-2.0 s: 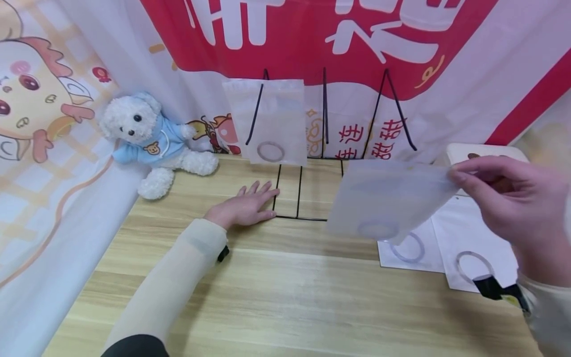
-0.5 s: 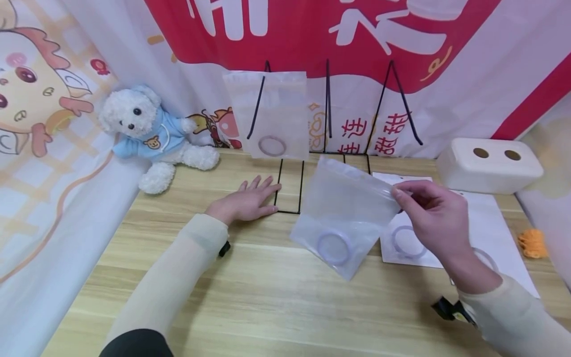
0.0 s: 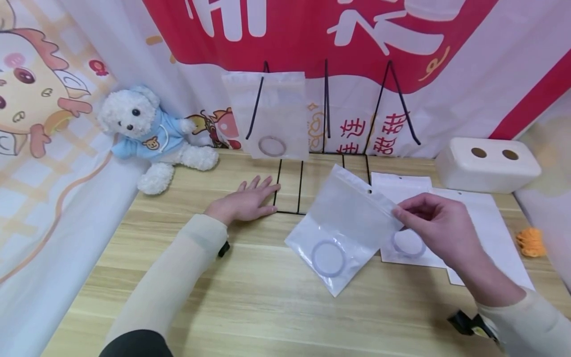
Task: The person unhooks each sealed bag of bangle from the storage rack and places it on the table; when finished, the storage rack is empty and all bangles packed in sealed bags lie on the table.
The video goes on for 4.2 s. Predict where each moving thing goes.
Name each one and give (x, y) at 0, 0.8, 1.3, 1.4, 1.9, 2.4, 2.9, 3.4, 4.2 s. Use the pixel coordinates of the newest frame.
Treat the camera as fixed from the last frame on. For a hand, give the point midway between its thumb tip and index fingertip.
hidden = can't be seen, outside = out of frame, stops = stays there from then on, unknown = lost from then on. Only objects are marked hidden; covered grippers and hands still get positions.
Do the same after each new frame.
sealed bag with pale lavender bangle: (344, 229) (342, 249) (339, 252) (339, 252) (336, 254) (333, 244) (328, 252) stops
right hand: (390, 208) (384, 243) (378, 237) (377, 231) (369, 232) (372, 238) (369, 243) (367, 246) (367, 247)

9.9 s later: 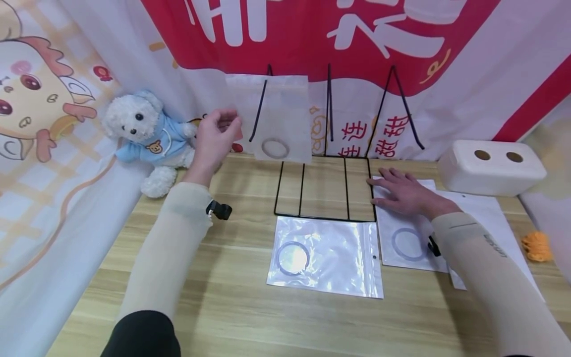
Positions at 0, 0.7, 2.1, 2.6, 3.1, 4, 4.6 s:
sealed bag with brownish bangle: (272, 119) (273, 119) (269, 123) (266, 135) (265, 143) (262, 162) (258, 175)
left hand: (235, 115) (234, 106) (229, 91) (226, 101) (225, 108) (217, 128) (209, 142)

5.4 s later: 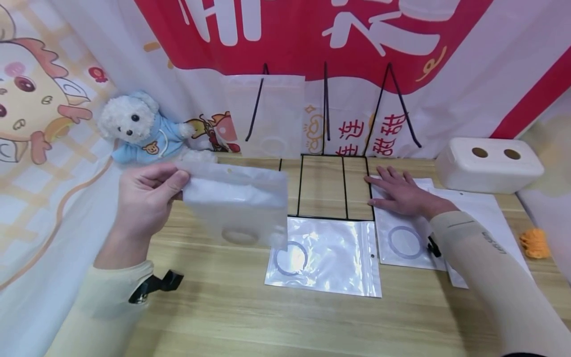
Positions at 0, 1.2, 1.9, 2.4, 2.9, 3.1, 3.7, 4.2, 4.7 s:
sealed bag with brownish bangle: (237, 204) (219, 223) (230, 211) (234, 217) (236, 222) stops
left hand: (185, 171) (180, 179) (202, 173) (211, 178) (217, 183) (218, 184) (217, 179) (218, 125) (223, 90)

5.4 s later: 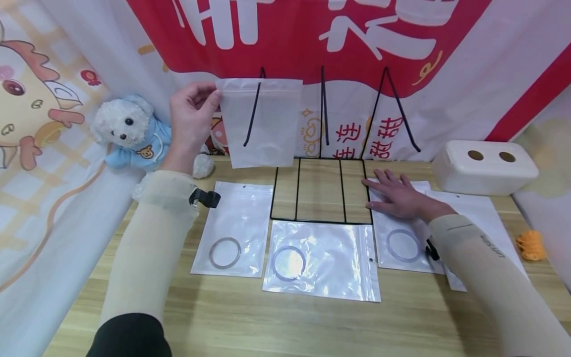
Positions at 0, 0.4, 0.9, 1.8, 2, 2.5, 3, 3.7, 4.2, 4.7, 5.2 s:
sealed bag with faint white bangle: (260, 122) (260, 122) (259, 127) (257, 138) (256, 141) (255, 150) (253, 159) (252, 168) (250, 178) (246, 183) (236, 193)
left hand: (218, 87) (217, 87) (215, 89) (210, 100) (209, 105) (208, 115) (206, 124) (201, 135) (197, 145) (189, 149) (176, 162)

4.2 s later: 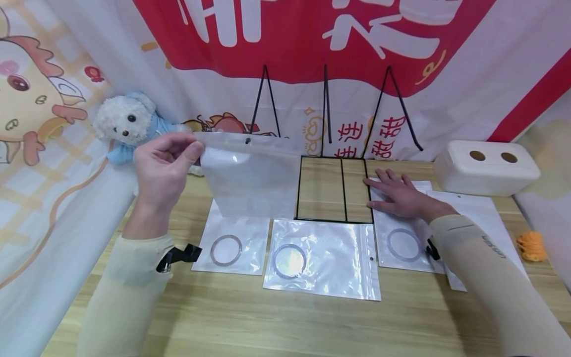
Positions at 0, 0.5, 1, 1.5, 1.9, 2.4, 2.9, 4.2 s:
sealed bag with faint white bangle: (252, 176) (247, 181) (238, 190) (199, 205) (157, 220) (135, 237) (143, 229) (177, 219)
left hand: (199, 142) (192, 145) (178, 159) (134, 175) (88, 189) (75, 204) (86, 192) (144, 177)

